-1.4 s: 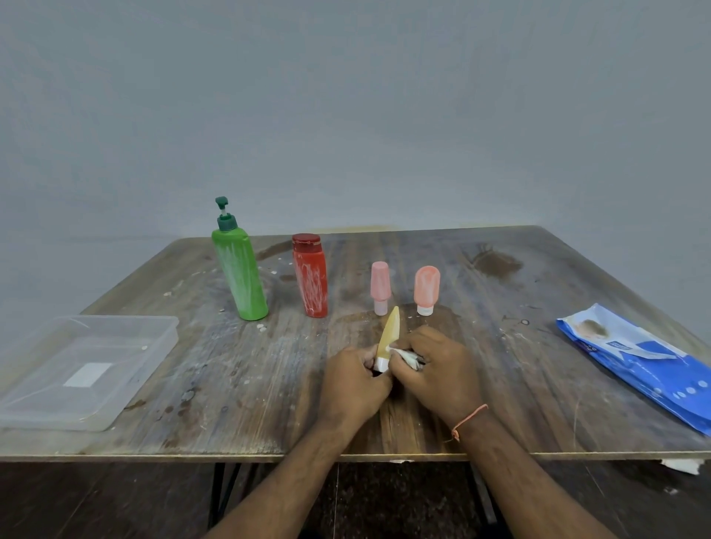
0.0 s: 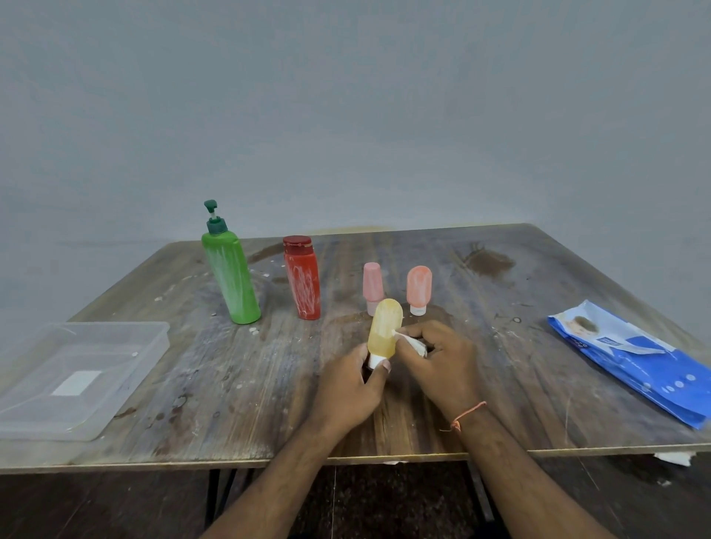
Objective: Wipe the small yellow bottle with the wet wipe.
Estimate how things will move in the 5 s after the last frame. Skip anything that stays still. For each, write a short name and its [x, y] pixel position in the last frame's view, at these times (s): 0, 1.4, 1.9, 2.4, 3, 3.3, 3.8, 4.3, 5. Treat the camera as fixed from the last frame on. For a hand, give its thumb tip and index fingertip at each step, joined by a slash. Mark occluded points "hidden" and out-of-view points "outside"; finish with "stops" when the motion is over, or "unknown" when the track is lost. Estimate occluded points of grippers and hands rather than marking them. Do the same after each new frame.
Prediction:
white wet wipe: [413, 343] [407, 353] [413, 346] [401, 360] [401, 352] [398, 353] [414, 335] [417, 343] [419, 343]
left hand: [388, 359]/[387, 360] [387, 366]/[392, 359] [387, 367]/[389, 358] [384, 375]/[389, 355] [385, 364]/[384, 351] [373, 350]/[372, 351] [376, 348]/[380, 364] [378, 350]/[379, 363] [385, 355]/[381, 360]
right hand: [401, 342]/[400, 336] [395, 348]/[396, 346] [403, 342]/[401, 338] [384, 356]/[383, 352] [389, 348]/[386, 341] [385, 351]/[381, 340] [401, 333]/[402, 326] [401, 339]/[401, 335] [402, 340]/[403, 336]

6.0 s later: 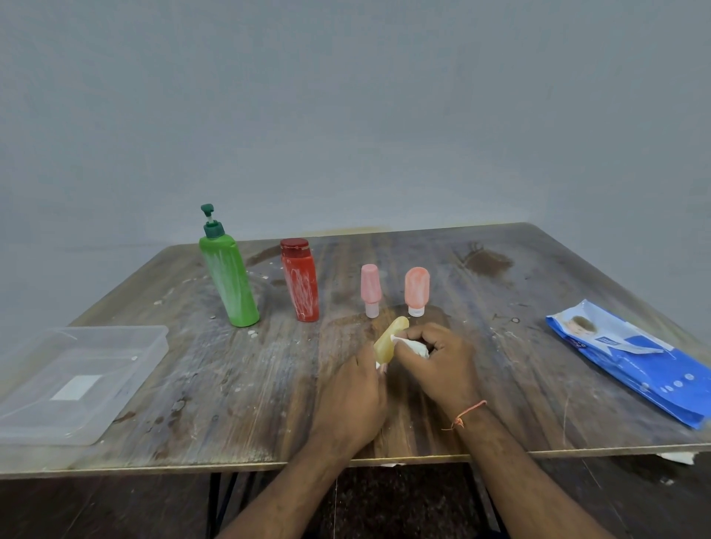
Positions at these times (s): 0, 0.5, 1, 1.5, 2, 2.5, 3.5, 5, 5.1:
white wet wipe: [414, 347] [420, 341] [405, 352] [406, 354] [425, 338] [428, 337] [429, 338] [410, 346] [402, 355]
right hand: [401, 344]/[400, 339] [405, 339]/[405, 336] [390, 351]/[389, 346] [390, 353]/[390, 348] [411, 331]/[411, 328] [412, 332]/[413, 329] [412, 334]/[412, 330] [400, 347]/[393, 339] [392, 354]/[385, 346]

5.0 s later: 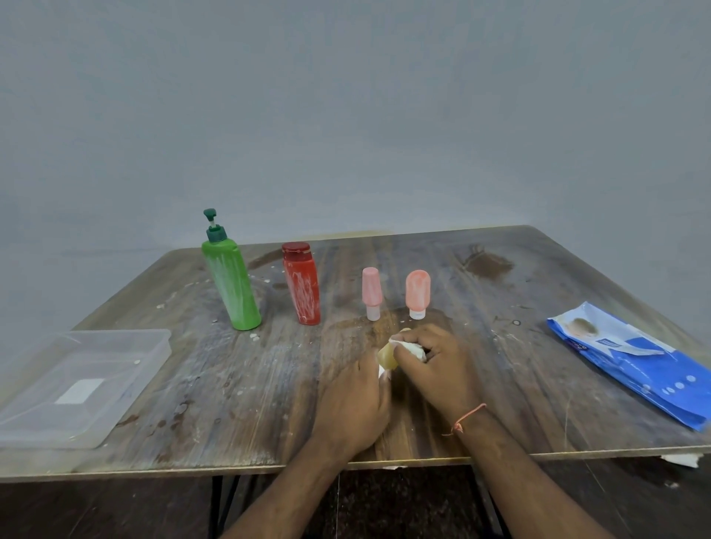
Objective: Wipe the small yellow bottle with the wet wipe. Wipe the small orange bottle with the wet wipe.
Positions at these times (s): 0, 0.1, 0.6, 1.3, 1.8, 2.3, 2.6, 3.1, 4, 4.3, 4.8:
small yellow bottle: [389, 353] [391, 344] [390, 348] [395, 342] [382, 331] [376, 329] [374, 328] [418, 318] [468, 291] stops
white wet wipe: [411, 349] [403, 357] [414, 346] [430, 326] [405, 346] [392, 369] [409, 376] [493, 384] stops
left hand: [389, 370]/[388, 359] [386, 371]/[387, 362] [387, 367]/[385, 364] [384, 364]/[388, 361] [376, 354]/[385, 369] [368, 350]/[367, 366] [370, 348]/[373, 354] [420, 342]/[416, 330] [477, 313]/[461, 309] [480, 317]/[467, 305] [431, 316]/[414, 308]
right hand: [401, 349]/[395, 341] [393, 357]/[386, 349] [402, 342]/[397, 335] [426, 321]/[424, 313] [402, 340]/[400, 336] [385, 361]/[386, 359] [402, 369]/[404, 368] [486, 379]/[488, 380] [481, 375]/[479, 375] stops

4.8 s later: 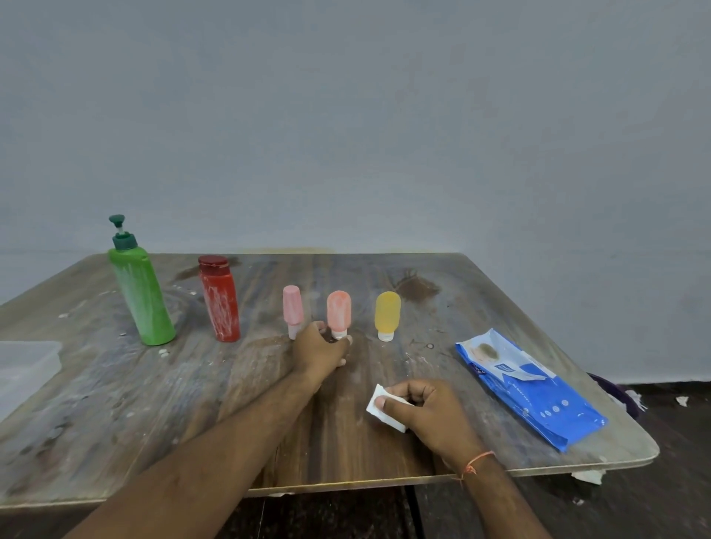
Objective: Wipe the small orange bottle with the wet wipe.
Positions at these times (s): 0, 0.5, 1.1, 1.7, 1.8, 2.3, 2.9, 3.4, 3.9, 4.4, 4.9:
small orange bottle: [339, 313] [334, 318] [291, 358] [287, 354] [288, 355] [292, 359] [293, 361] [292, 364] [292, 366] [292, 365] [294, 357]
white wet wipe: [388, 408] [390, 403] [328, 384] [313, 383] [316, 382] [321, 377] [313, 387] [317, 380] [312, 387] [318, 379] [318, 380]
left hand: [348, 337]/[333, 328] [342, 339]/[337, 337] [296, 386]/[295, 371] [293, 382]/[295, 367] [293, 382]/[297, 367] [296, 390]/[295, 369] [297, 395]/[291, 377] [299, 396]/[291, 380] [298, 398]/[291, 381] [300, 393]/[292, 379] [293, 383]/[299, 376]
right hand: [379, 398]/[379, 400] [382, 394]/[382, 395] [320, 385]/[320, 382] [298, 381]/[298, 370] [303, 380]/[304, 374] [307, 377]/[307, 374] [298, 388]/[299, 381] [305, 380]/[305, 373] [298, 387]/[296, 377] [306, 378]/[305, 373] [304, 378]/[304, 371]

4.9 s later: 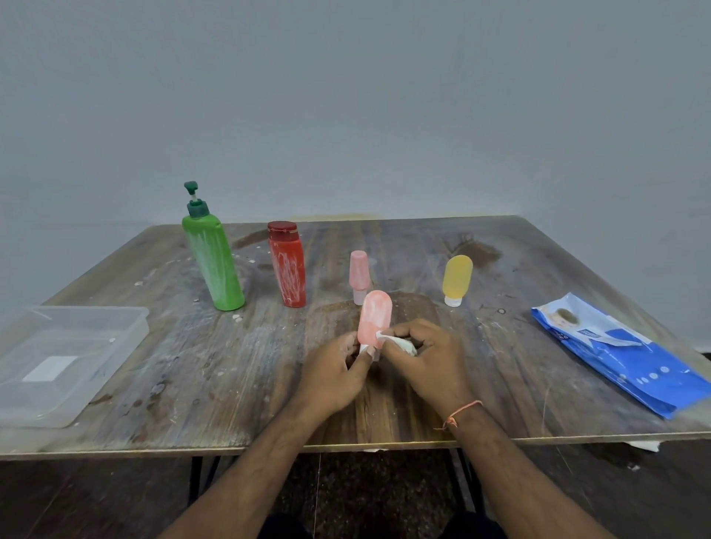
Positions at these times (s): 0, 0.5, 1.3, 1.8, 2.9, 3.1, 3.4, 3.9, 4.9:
small orange bottle: [374, 321] [380, 326] stops
white wet wipe: [400, 343] [411, 337] [409, 337] [407, 342] [404, 345] [393, 353] [397, 347] [407, 341] [416, 336]
left hand: [377, 346]/[376, 340] [379, 348]/[379, 340] [377, 355]/[381, 348] [380, 357]/[381, 348] [377, 358]/[373, 359] [376, 358]/[378, 352] [376, 357]/[371, 365] [376, 349]/[373, 355] [375, 354]/[376, 355]
right hand: [385, 342]/[385, 334] [398, 333]/[397, 331] [395, 337]/[395, 332] [394, 341]/[393, 336] [388, 344]/[389, 340] [379, 352]/[379, 346] [385, 345]/[384, 338] [395, 339]/[394, 334] [403, 330]/[403, 328]

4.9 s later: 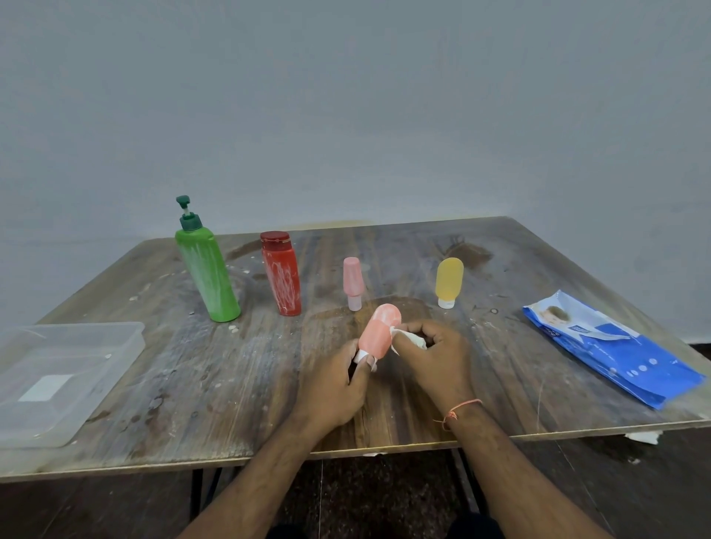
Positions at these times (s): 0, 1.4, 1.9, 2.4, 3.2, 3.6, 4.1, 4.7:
white wet wipe: [410, 339] [411, 341] [416, 334] [412, 339] [422, 330] stops
left hand: [371, 358]/[372, 359] [371, 360]/[372, 350] [374, 362]/[372, 350] [372, 361]/[372, 349] [372, 362]/[370, 342] [373, 363]/[371, 344] [369, 361]/[369, 341] [368, 359]/[371, 351]
right hand: [398, 334]/[398, 332] [396, 339]/[396, 335] [403, 334]/[401, 328] [399, 338]/[398, 335] [412, 328]/[409, 323] stops

